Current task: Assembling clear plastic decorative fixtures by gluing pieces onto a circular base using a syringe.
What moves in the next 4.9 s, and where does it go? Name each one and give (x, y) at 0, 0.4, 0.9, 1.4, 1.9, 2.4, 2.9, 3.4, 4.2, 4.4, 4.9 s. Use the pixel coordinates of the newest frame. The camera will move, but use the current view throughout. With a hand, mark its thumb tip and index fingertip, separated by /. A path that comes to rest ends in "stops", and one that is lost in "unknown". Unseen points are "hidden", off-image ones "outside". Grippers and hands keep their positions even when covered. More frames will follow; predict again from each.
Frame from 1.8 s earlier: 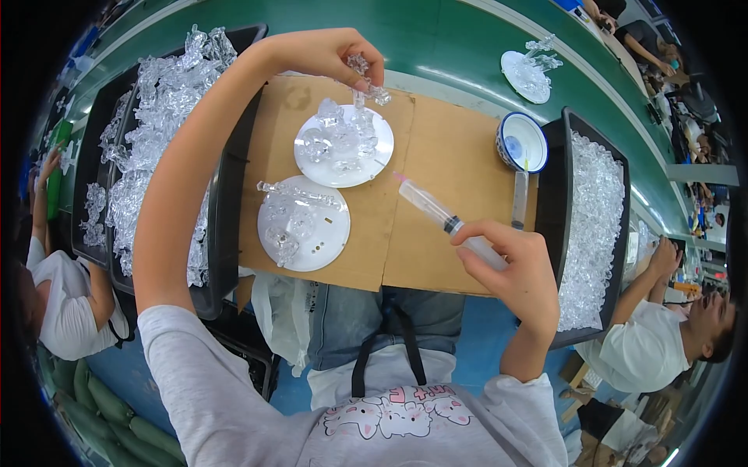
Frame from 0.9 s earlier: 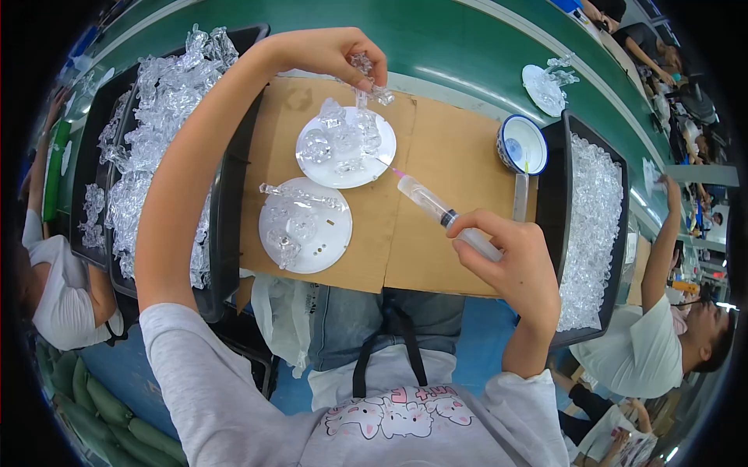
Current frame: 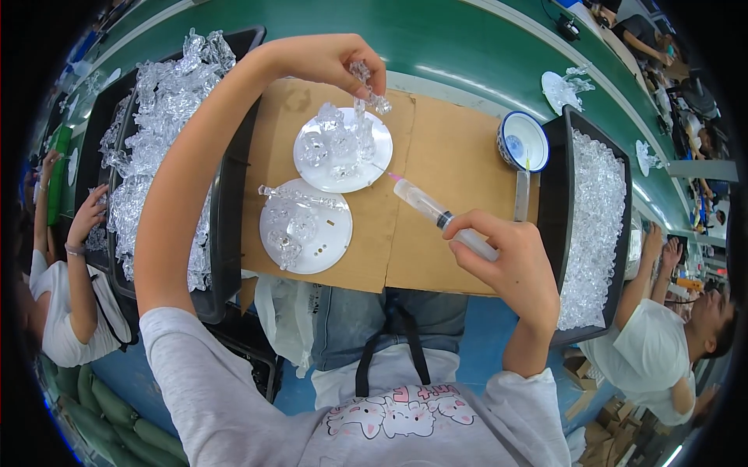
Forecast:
syringe with pink needle: (444, 219) (454, 227) (454, 238) (454, 236) (452, 234) (452, 232) (469, 232) (465, 214) (463, 193) (468, 191) (467, 203)
white round base with clear cross ornament: (342, 147) (342, 155) (355, 166) (355, 167) (355, 167) (355, 167) (362, 150) (389, 140) (385, 148) (384, 151) (383, 171)
left hand: (364, 102)/(372, 98) (362, 124)/(375, 124) (371, 140)/(386, 145) (371, 140)/(385, 146) (370, 140)/(385, 147) (373, 140)/(388, 146) (386, 108)/(408, 97) (384, 93)/(404, 76) (378, 107)/(400, 86) (377, 111)/(397, 90) (376, 138)/(397, 111)
right hand: (461, 245)/(459, 235) (469, 256)/(466, 244) (472, 267)/(468, 256) (471, 264)/(467, 253) (471, 263)/(467, 252) (472, 260)/(469, 249) (483, 259)/(480, 246) (474, 241)/(473, 229) (474, 214)/(472, 205) (480, 214)/(478, 207) (485, 220)/(481, 215)

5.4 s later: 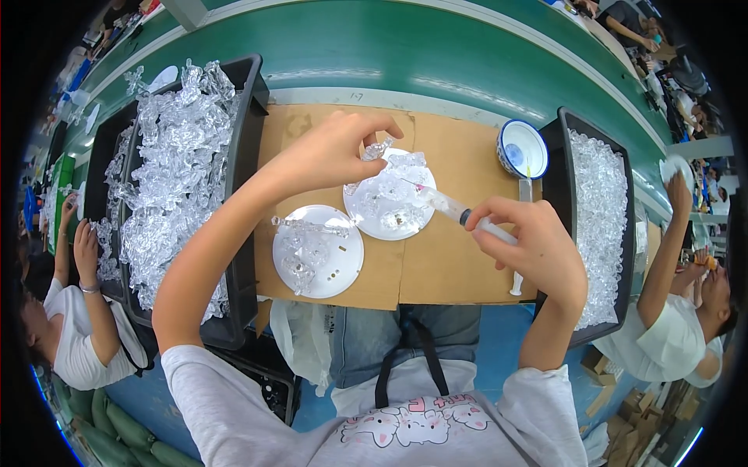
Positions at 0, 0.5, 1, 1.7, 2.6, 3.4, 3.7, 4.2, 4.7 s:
syringe with pink needle: (466, 217) (473, 223) (482, 221) stops
white round base with clear cross ornament: (389, 195) (391, 194) (378, 169) stops
white round base with clear cross ornament: (318, 251) (318, 251) (318, 251) (318, 251) (318, 251) (318, 251) (321, 253) (339, 258) (340, 259)
tall clear plastic figurine: hidden hidden hidden hidden (220, 237) (374, 276) (400, 239) (388, 235) (382, 248)
left hand: (381, 165)/(394, 138) (379, 160)/(397, 137) (375, 138)/(388, 125) (170, 201)/(163, 181) (180, 244)/(183, 234) (334, 298)/(330, 286) (323, 276)/(314, 257) (348, 294)/(338, 269) (340, 291)/(339, 269)
right hand: (483, 233)/(479, 227) (491, 242)/(487, 235) (485, 246)/(486, 229) (478, 286)/(487, 261) (431, 308)/(428, 275) (379, 294)/(373, 264) (401, 244)/(397, 224) (380, 246)/(396, 222) (377, 258)/(390, 241)

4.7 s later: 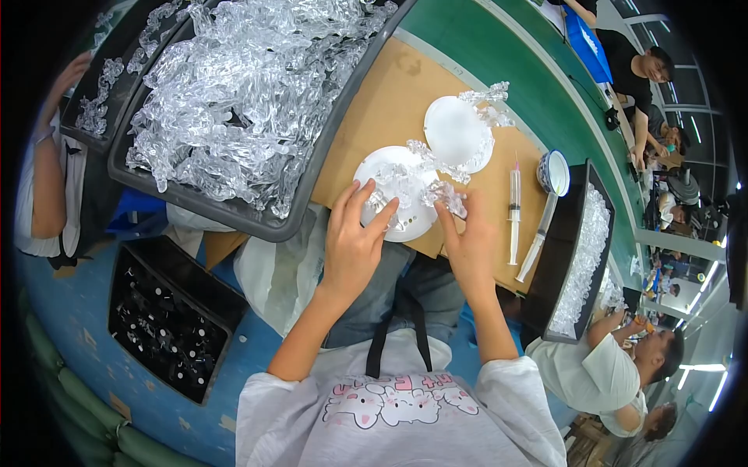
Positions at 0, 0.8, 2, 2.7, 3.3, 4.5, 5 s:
white round base with clear cross ornament: (396, 194) (398, 194) (399, 195) (405, 200) (411, 205) (408, 203) (411, 193)
tall clear plastic figurine: (445, 197) (453, 195) (452, 196) (480, 197) (478, 202) (469, 221) (485, 258)
right hand: (438, 205)/(454, 194) (448, 199)/(462, 188) (446, 205)/(455, 188) (474, 203)/(475, 201) (467, 210)/(471, 198) (457, 227)/(468, 212) (470, 264)/(487, 251)

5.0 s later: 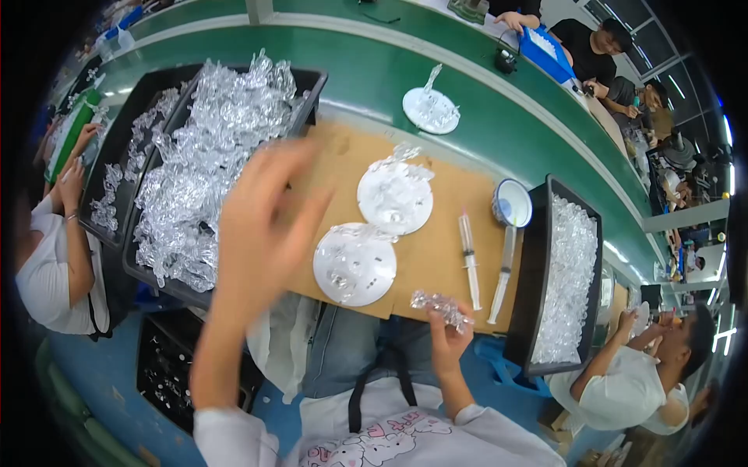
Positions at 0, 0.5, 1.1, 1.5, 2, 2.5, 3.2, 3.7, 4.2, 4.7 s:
white round base with clear cross ornament: (431, 110) (424, 107) (337, 141) (345, 142) stops
tall clear plastic figurine: (442, 308) (489, 344) (472, 337) (427, 277) (433, 230) (428, 237) (420, 252) (436, 242) (431, 252) (425, 257)
left hand: (330, 183)/(325, 147) (418, 78)/(413, 77) (327, 108)/(337, 88) (316, 323)/(300, 298) (355, 299)/(352, 279) (352, 299)/(353, 278) (365, 304)/(357, 278) (376, 320)/(364, 291) (373, 324)/(363, 291) (369, 323)/(361, 296)
right hand: (427, 317)/(444, 301) (484, 347)/(494, 340) (462, 343)/(478, 331) (420, 287)/(428, 273) (410, 242)/(418, 239) (405, 252)/(413, 238) (400, 262)/(406, 245) (417, 255)/(419, 249) (408, 261)/(412, 250) (403, 271)/(408, 254)

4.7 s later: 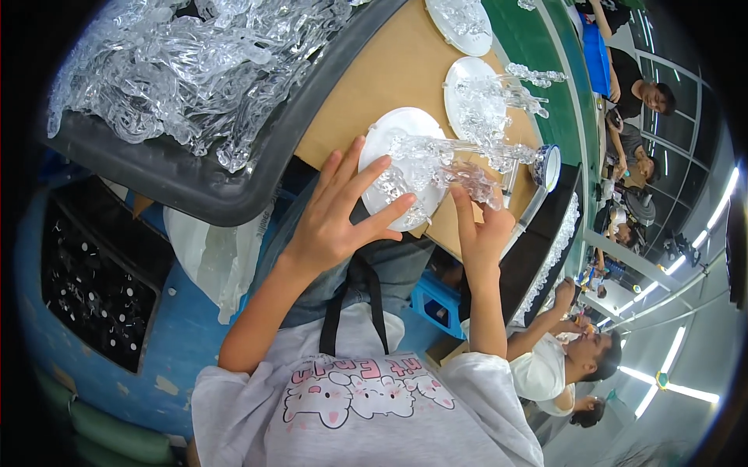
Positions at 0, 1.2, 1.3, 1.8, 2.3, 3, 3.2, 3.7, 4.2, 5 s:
white round base with clear cross ornament: (404, 168) (426, 160) (433, 161) (437, 163) (415, 157) (416, 158) (410, 166) (418, 165) stops
tall clear plastic figurine: (470, 180) (474, 176) (481, 176) (482, 174) (476, 169) (460, 173) stops
left hand: (393, 236)/(413, 202) (409, 247)/(410, 187) (413, 247)/(415, 189) (433, 246)/(420, 172) (408, 214)/(404, 173) (393, 237)/(380, 186) (348, 224)/(344, 204) (330, 203)/(331, 208) (326, 212)/(328, 211) (374, 267)/(376, 248)
right hand: (457, 187)/(466, 170) (454, 186)/(457, 172) (458, 183)/(462, 169) (457, 180)/(456, 168) (441, 173)/(447, 158) (433, 172)/(447, 163) (421, 206)/(445, 179) (510, 264)/(512, 257) (510, 265)/(513, 257) (468, 293)/(482, 279)

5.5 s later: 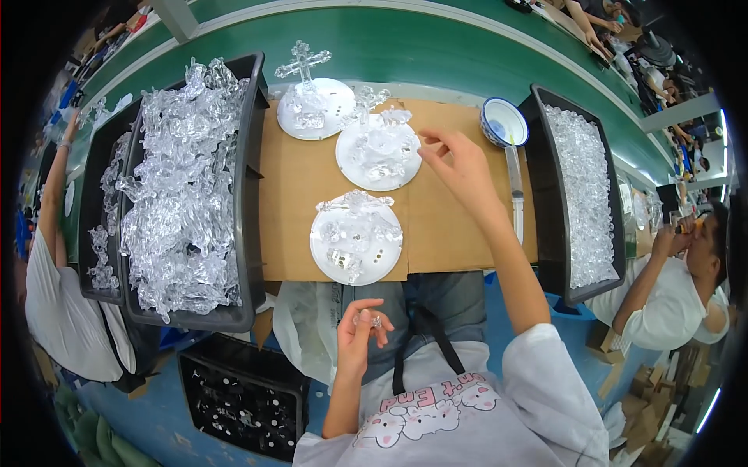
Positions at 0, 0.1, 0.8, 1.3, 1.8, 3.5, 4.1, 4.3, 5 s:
syringe with pink needle: (471, 193) (471, 193) (471, 193) (471, 193) (471, 193) (466, 187) (465, 306) (461, 304) (466, 294)
white round base with clear cross ornament: (379, 151) (376, 153) (374, 152) (377, 149) (399, 59) (473, 84) stops
tall clear plastic figurine: (375, 219) (375, 219) (375, 219) (375, 219) (375, 219) (375, 219) (363, 225) (363, 221) (360, 219)
small clear plastic piece: (368, 320) (362, 321) (358, 318) (361, 316) (370, 317) (342, 273) stops
left hand: (361, 309)/(380, 303) (356, 310)/(374, 303) (356, 307)/(370, 300) (357, 304)/(373, 299) (374, 312)/(377, 302) (348, 287)/(363, 269) (351, 296)/(362, 267) stops
right hand: (422, 154)/(424, 139) (414, 149)/(416, 134) (396, 127)/(398, 113) (395, 122)/(396, 108) (413, 41)/(416, 34) (454, 221)/(456, 200) (487, 322)/(480, 310) (487, 321)/(476, 310) (507, 313)/(488, 307)

